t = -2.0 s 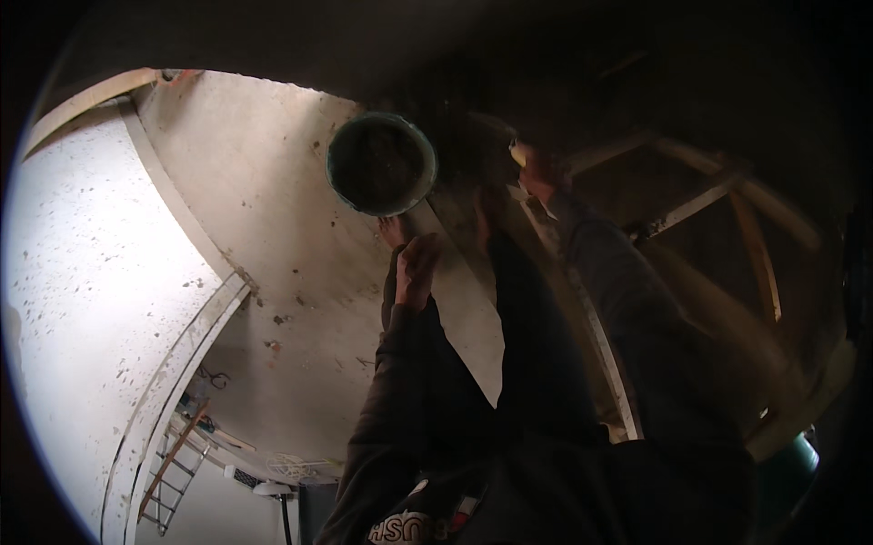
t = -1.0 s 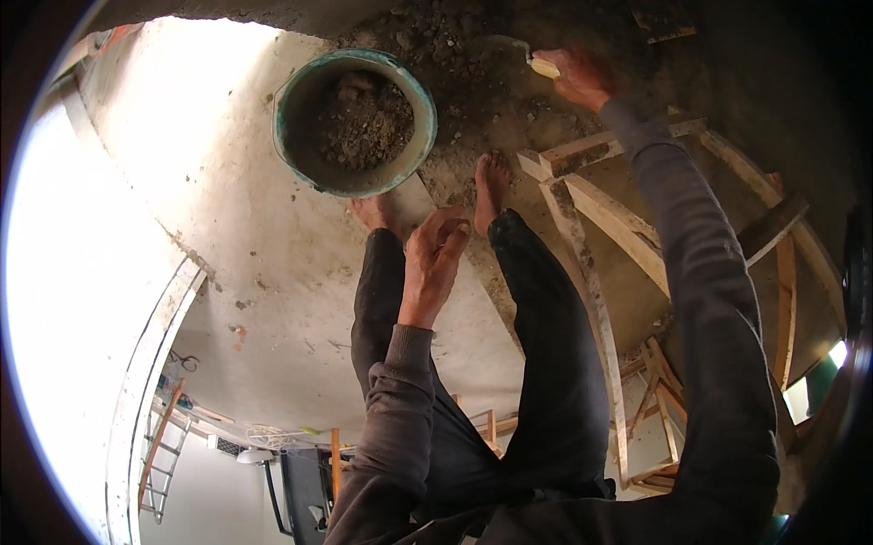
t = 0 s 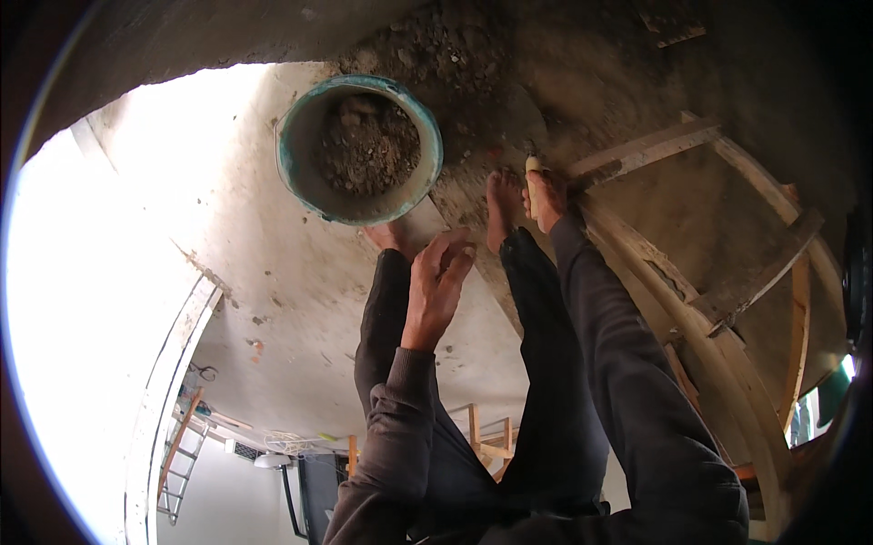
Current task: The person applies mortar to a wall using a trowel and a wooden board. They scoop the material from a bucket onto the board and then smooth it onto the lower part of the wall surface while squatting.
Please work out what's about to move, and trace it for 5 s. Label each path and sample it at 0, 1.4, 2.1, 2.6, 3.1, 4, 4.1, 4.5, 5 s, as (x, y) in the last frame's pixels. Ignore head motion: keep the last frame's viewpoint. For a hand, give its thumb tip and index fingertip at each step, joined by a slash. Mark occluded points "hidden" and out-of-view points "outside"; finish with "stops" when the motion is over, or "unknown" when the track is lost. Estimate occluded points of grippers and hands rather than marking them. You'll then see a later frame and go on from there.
metal trowel with wooden handle: (528, 136) (495, 88) (447, 129) (545, 98) (468, 61) (471, 126) (453, 153) (533, 76) (515, 60)
left hand: (469, 254)/(470, 237) (460, 246)/(461, 233) (454, 244)/(453, 228) (458, 242)/(458, 229) (462, 236)/(457, 222) (419, 228)/(420, 219) (411, 224)/(412, 215) (425, 229)/(425, 222) (445, 234)/(443, 228)
right hand: (530, 170)/(528, 176) (499, 126)/(502, 129) (491, 189)/(500, 171) (525, 126)/(528, 130) (456, 83)/(461, 84) (493, 194)/(498, 182) (491, 204)/(497, 186) (531, 128)/(550, 110) (518, 106)/(527, 87)

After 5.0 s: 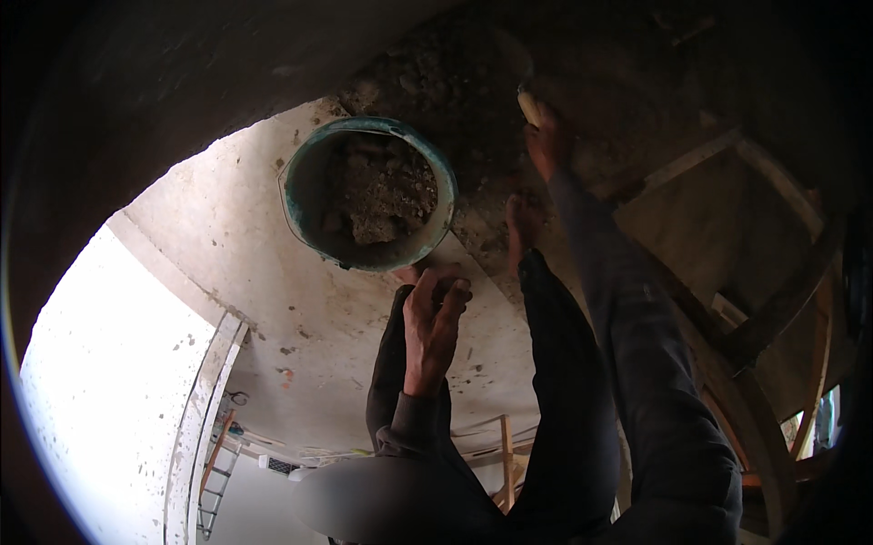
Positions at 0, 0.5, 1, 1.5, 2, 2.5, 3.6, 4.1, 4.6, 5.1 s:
metal trowel with wooden handle: (521, 74) (501, 114) (470, 82) (481, 133) (512, 140) (485, 131) (482, 101) (478, 68) (480, 81) (450, 171)
left hand: (463, 284)/(461, 274) (460, 284)/(461, 272) (454, 284)/(455, 275) (425, 282)/(429, 271) (414, 278)/(417, 268) (434, 279)/(438, 271) (462, 275)/(461, 267) (463, 269)/(462, 262) (463, 278)/(464, 269) (435, 287)/(438, 274)
right hand: (530, 123)/(537, 101) (483, 147)/(491, 136) (471, 118)/(474, 111) (513, 207)/(509, 190) (538, 202)/(548, 177) (493, 149)/(497, 134) (506, 109)/(506, 91) (496, 82)/(505, 66) (505, 109)/(516, 95) (513, 207)/(517, 179)

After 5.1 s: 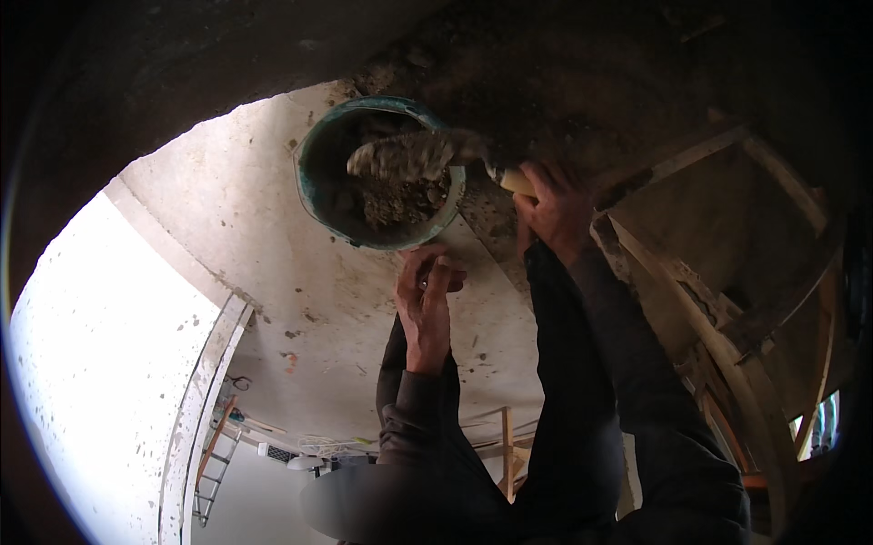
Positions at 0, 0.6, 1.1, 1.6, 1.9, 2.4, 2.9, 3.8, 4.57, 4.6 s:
metal trowel with wooden handle: (464, 153) (565, 56) (530, 60) (456, 100) (468, 97) (474, 90) (503, 83) (509, 106) (544, 50) (540, 51)
left hand: (447, 262)/(449, 251) (461, 259)/(463, 253) (465, 262)/(467, 253) (466, 261)/(468, 252) (465, 259)/(466, 252) (472, 259)/(472, 251) (477, 256)/(475, 249) (464, 258)/(466, 251) stops
right hand: (524, 189)/(529, 162) (561, 93)/(578, 81) (545, 105)/(553, 83) (467, 107)/(472, 109) (482, 103)/(482, 111) (491, 100)/(493, 105) (525, 97)/(529, 84) (545, 153)/(555, 132) (550, 95)/(562, 76) (546, 95)/(558, 76)

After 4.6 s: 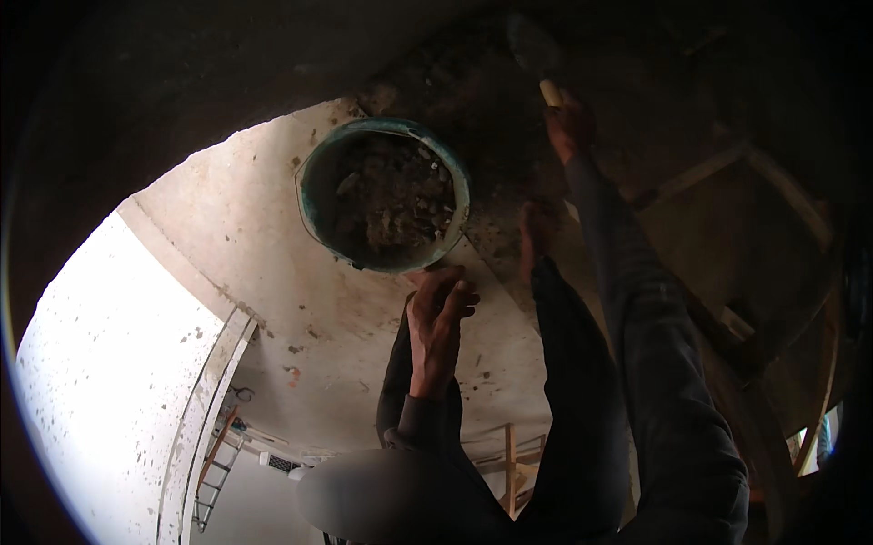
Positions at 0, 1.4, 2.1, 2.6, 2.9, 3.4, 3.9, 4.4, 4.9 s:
metal trowel with wooden handle: (542, 67) (487, 102) (500, 176) (493, 131) (493, 134) (476, 102) (479, 79) (480, 61) (485, 75)
left hand: (463, 286)/(465, 276) (459, 288)/(463, 279) (411, 285)/(411, 273) (432, 283)/(434, 272) (441, 282)/(444, 271) (449, 274)/(451, 268) (448, 269)/(454, 263) (455, 266)/(462, 259) (465, 269)/(468, 258)
right hand: (548, 112)/(560, 92) (492, 141)/(494, 129) (535, 248)/(536, 218) (512, 158)/(517, 142) (510, 155)/(514, 143) (494, 116)/(500, 102) (500, 82)/(501, 68) (506, 64)/(508, 46) (524, 91)/(527, 70)

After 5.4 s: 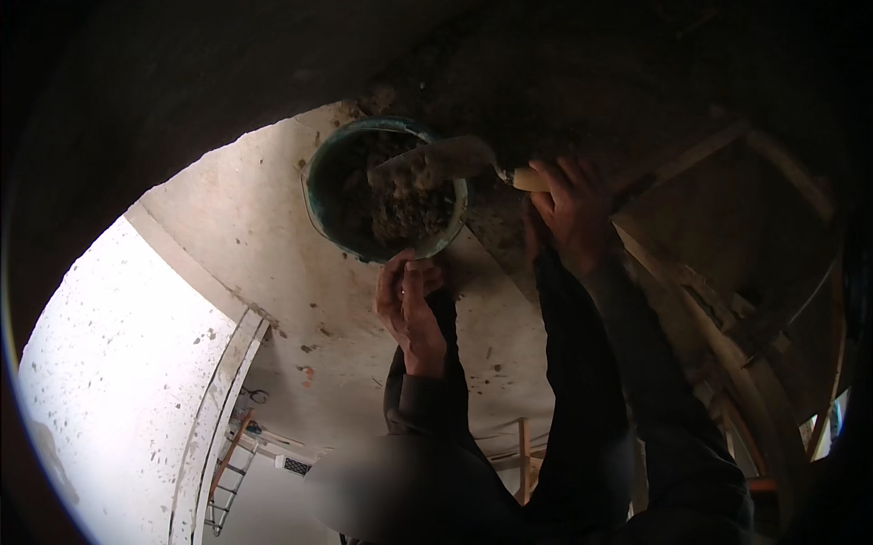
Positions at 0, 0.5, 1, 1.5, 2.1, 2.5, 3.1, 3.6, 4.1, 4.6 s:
metal trowel with wooden handle: (475, 162) (518, 117) (486, 86) (498, 83) (476, 94) (468, 83) (469, 87) (454, 110) (526, 83) (509, 77)
left hand: (416, 264)/(420, 252) (432, 263)/(435, 254) (450, 262)/(456, 255) (459, 263)/(464, 257) stops
right hand: (543, 185)/(545, 152) (542, 141)/(555, 124) (497, 114)/(504, 97) (504, 109)/(514, 96) (492, 118)/(500, 103) (497, 114)/(495, 94) (505, 118)/(491, 91) (475, 127)/(471, 112) (530, 125)/(546, 111) (534, 114)/(540, 91)

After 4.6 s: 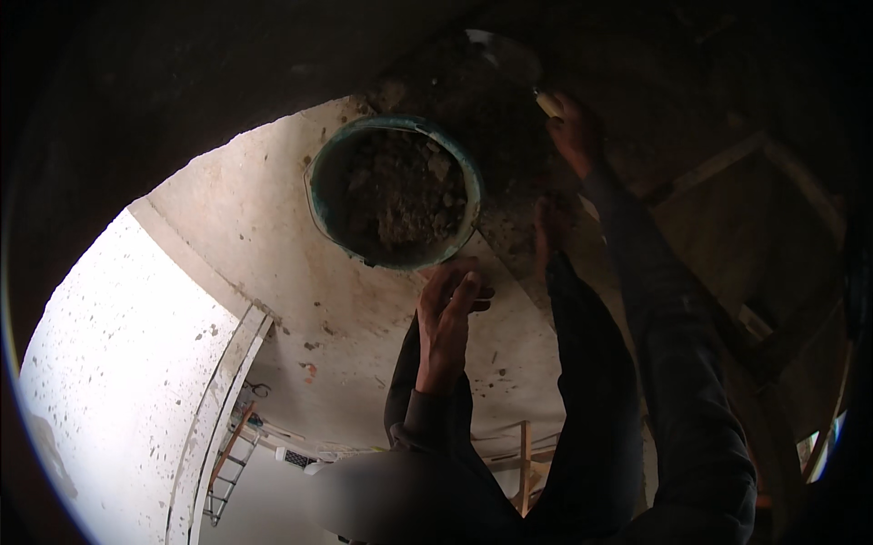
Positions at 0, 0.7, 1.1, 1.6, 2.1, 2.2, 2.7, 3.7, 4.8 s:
metal trowel with wooden handle: (527, 76) (537, 110) (528, 66) (498, 38) (501, 55) (510, 55) (517, 136) (544, 85) (643, 127)
left hand: (475, 276)/(480, 266) (483, 271)/(489, 260) (480, 272)/(486, 260) (464, 272)/(470, 261) (477, 283)/(484, 273) (487, 286)/(492, 275) (480, 294)/(487, 283) (486, 288)/(492, 277) (391, 280)/(400, 258)
right hand: (551, 116)/(558, 93) (550, 125)/(550, 105) (538, 73)/(533, 59) (523, 41)/(521, 26) (549, 69)/(553, 46) (559, 79)/(566, 56) (560, 184)/(572, 155) (542, 105)/(545, 109) (620, 142)/(614, 144)

